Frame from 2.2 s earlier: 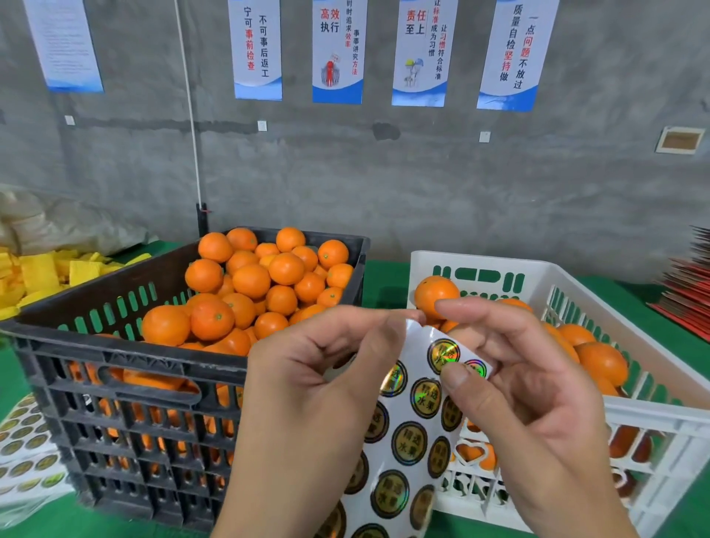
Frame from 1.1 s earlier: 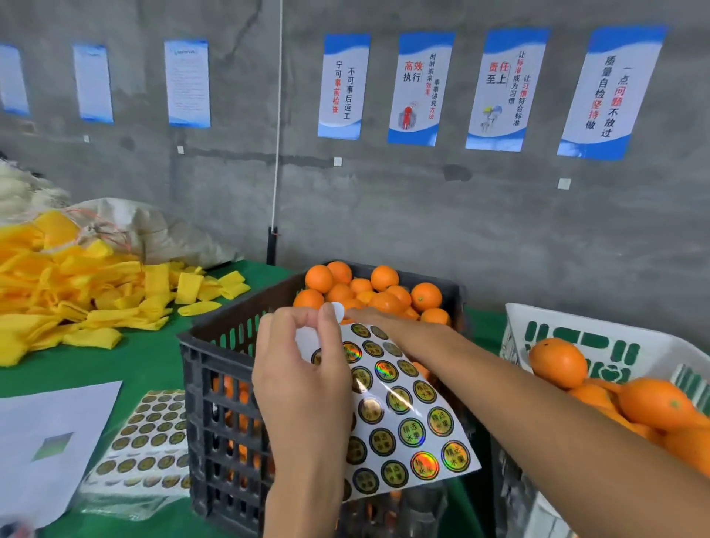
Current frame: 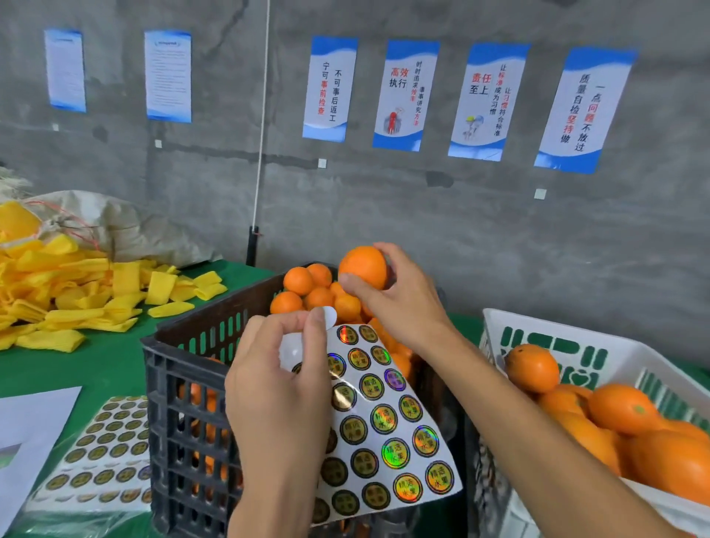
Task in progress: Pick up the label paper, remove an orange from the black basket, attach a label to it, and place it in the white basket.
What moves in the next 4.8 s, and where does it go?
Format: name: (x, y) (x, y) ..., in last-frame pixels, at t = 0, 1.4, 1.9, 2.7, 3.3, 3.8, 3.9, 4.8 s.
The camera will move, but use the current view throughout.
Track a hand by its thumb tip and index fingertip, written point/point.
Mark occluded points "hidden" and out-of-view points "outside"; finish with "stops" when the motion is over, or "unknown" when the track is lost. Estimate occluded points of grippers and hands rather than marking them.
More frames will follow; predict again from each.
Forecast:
label sheet: (377, 427) outside outside (581, 533) (540, 517) (443, 489) (410, 481) (430, 457)
orange: (363, 268) (674, 399) hidden hidden hidden hidden hidden hidden
round sticker: hidden hidden hidden hidden (548, 404) (430, 354) (397, 355) (370, 340)
left hand: (318, 311)/(323, 327) (578, 434)/(569, 396) (507, 374)/(529, 381) (578, 440)/(569, 414) (544, 402)/(548, 417) (428, 342)/(428, 375) (393, 343)/(392, 372) (369, 331)/(367, 352)
right hand: (341, 277)/(366, 244) (653, 404)/(600, 391) (544, 435)/(505, 413) (604, 428)/(555, 415) (584, 433)/(551, 417) (495, 366)/(474, 361) (439, 347)/(426, 336) (375, 285)/(383, 264)

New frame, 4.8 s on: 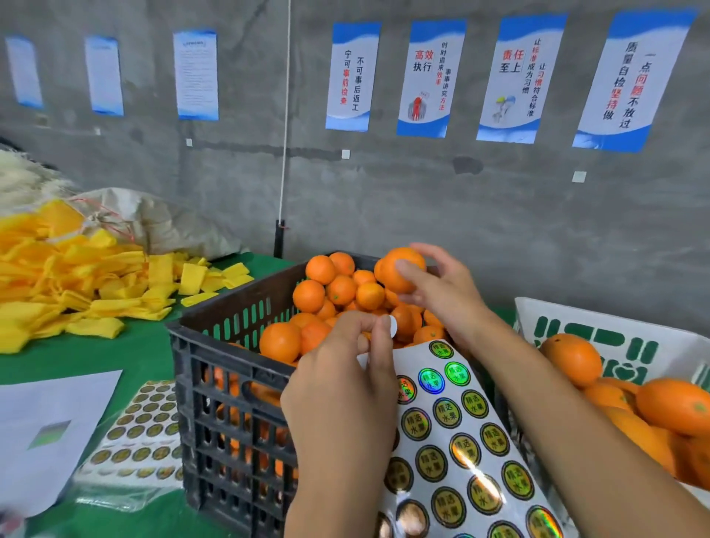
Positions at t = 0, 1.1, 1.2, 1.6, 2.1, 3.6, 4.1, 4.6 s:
label sheet: (455, 449) (547, 505) (547, 508) (528, 496) (537, 473) (517, 487) (509, 477) (401, 457)
orange: (403, 270) (562, 370) (556, 378) outside hidden hidden hidden hidden
round sticker: hidden hidden hidden hidden hidden (529, 394) (477, 350) (346, 316)
left hand: (389, 316)/(388, 339) (596, 436)/(555, 314) (600, 441)/(554, 326) (561, 392)/(544, 403) (493, 330)/(513, 344) (513, 378)/(539, 375) (469, 338)/(475, 378) (338, 303)/(341, 318)
right hand: (398, 271)/(406, 249) (602, 371)/(545, 349) (597, 366)/(533, 368) (664, 379)/(631, 365) (538, 402)/(523, 351) (549, 393)/(556, 331) (561, 392)/(564, 329) (351, 325)/(346, 307)

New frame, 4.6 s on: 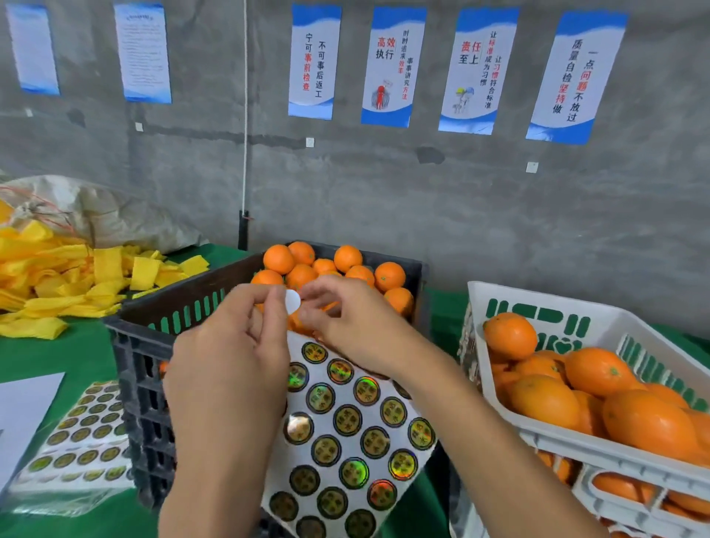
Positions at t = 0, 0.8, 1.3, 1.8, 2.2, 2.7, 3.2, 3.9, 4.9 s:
label sheet: (344, 433) (295, 392) (380, 430) (487, 473) (516, 472) (496, 457) (523, 453) (493, 444) (334, 402)
orange: (287, 311) (280, 291) (386, 324) (487, 353) (572, 326) (560, 348) stops
round sticker: (291, 301) (227, 299) (342, 295) hidden hidden hidden hidden hidden hidden
left hand: (282, 288)/(287, 303) (213, 288)/(225, 305) (342, 288)/(345, 324) (501, 375)/(496, 313) (506, 372)/(487, 340) (456, 324)/(465, 347) (522, 385)/(520, 363) (487, 337)/(482, 337) (282, 303)/(284, 303)
right hand: (303, 311)/(299, 294) (258, 303)/(273, 274) (367, 332)/(398, 273) (518, 386)/(546, 311) (581, 351)/(647, 316) (498, 362)/(459, 372) (540, 384)/(534, 332) (534, 381)/(527, 322) (337, 351)/(318, 326)

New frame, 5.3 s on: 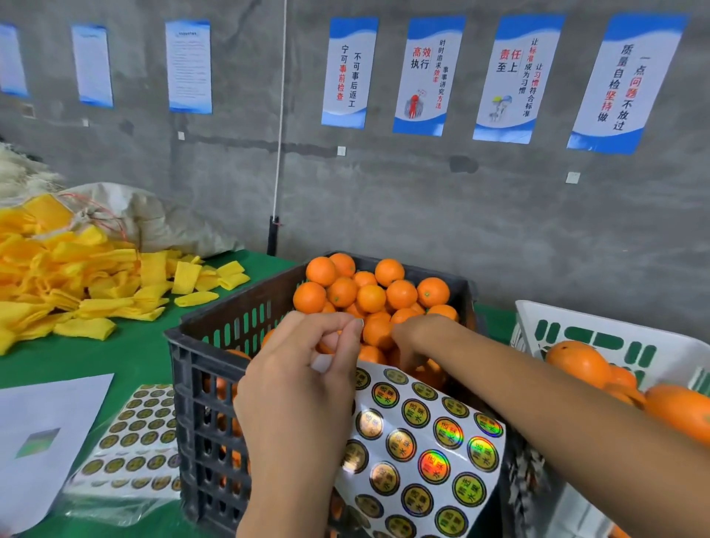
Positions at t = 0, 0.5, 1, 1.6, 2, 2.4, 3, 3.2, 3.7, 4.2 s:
label sheet: (410, 449) (421, 451) (552, 519) outside (550, 536) (555, 528) outside (528, 508) (583, 514) (582, 521)
orange: hidden (389, 302) (575, 425) (607, 417) (599, 395) outside hidden hidden hidden hidden
round sticker: hidden (367, 319) (531, 367) hidden hidden hidden hidden hidden hidden hidden
left hand: (357, 323)/(359, 334) (366, 317)/(374, 323) (525, 371)/(535, 375) (623, 461)/(588, 372) (650, 485)/(585, 346) (639, 444)/(604, 408) (539, 380)/(535, 381) (473, 346)/(476, 351) (557, 442)/(555, 394) (531, 405)/(547, 420)
right hand: (403, 373)/(408, 355) (368, 297)/(379, 277) (612, 452)/(555, 358) (614, 444)/(585, 360) (622, 443)/(586, 360) (708, 384)/outside (561, 414)/(523, 390) (551, 450)/(512, 397) (631, 454)/(583, 404) (639, 474)/(592, 427)

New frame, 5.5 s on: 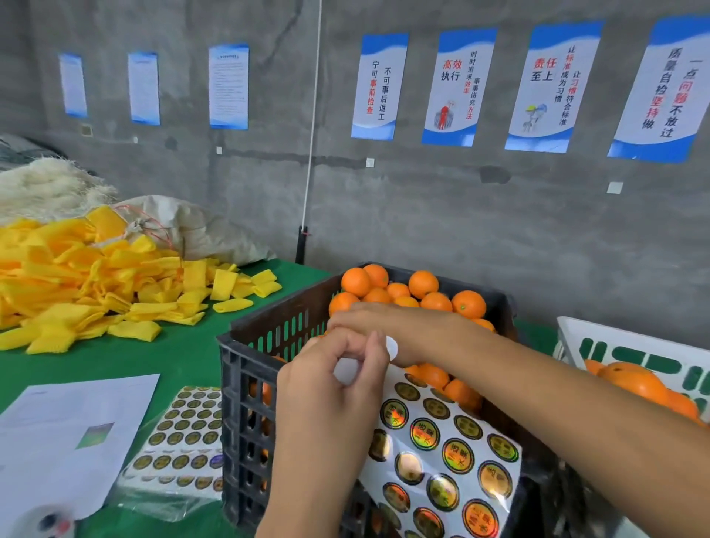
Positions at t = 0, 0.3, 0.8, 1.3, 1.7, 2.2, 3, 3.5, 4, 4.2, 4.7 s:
label sheet: (433, 455) (500, 483) hidden hidden hidden outside outside outside outside outside outside
orange: hidden (492, 331) (574, 407) (604, 407) outside hidden hidden hidden hidden hidden hidden
round sticker: (388, 348) (450, 353) hidden hidden hidden hidden hidden hidden hidden hidden hidden
left hand: (379, 333)/(387, 365) (445, 336)/(440, 376) (568, 375)/(559, 381) (601, 429)/(605, 386) (606, 441)/(596, 414) (593, 475)/(597, 458) outside outside outside outside outside
right hand: (364, 343)/(345, 324) (468, 364)/(493, 283) (590, 475)/(616, 371) (640, 451)/(645, 378) outside (697, 459)/(670, 422) outside outside outside outside outside

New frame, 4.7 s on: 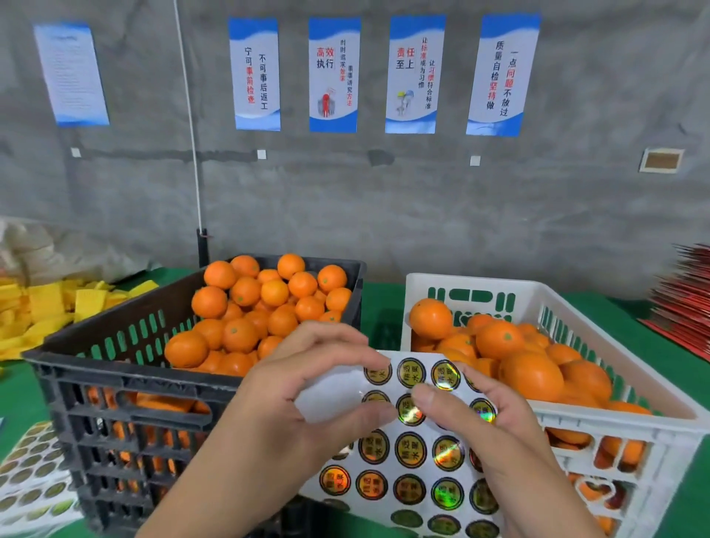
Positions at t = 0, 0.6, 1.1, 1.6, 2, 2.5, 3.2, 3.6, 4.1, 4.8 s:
label sheet: (399, 444) (394, 425) (367, 432) (359, 423) (279, 385) (243, 361) (243, 342) (263, 361) (274, 375) (319, 354)
orange: hidden (321, 322) (321, 322) (321, 322) (306, 312) (298, 305) (307, 309) (294, 285) (301, 298) (394, 304)
round sticker: hidden hidden (365, 356) (359, 366) (284, 316) hidden hidden hidden (267, 313) hidden
left hand: (394, 414)/(391, 368) (381, 383)/(382, 364) (355, 360)/(363, 358) (354, 369)/(353, 365) (275, 316)/(284, 326) (232, 312)/(246, 322) (244, 309)/(244, 303) (244, 315)/(249, 308) (260, 314)/(265, 320) (298, 340)/(313, 302)
right hand: (417, 411)/(412, 371) (404, 432)/(397, 372) (392, 407)/(405, 390) (404, 406)/(414, 372) (360, 331)/(361, 311) (301, 306)/(300, 296) (300, 322)/(312, 295) (282, 300)/(299, 272) (288, 315)/(319, 270) (371, 318)/(412, 279)

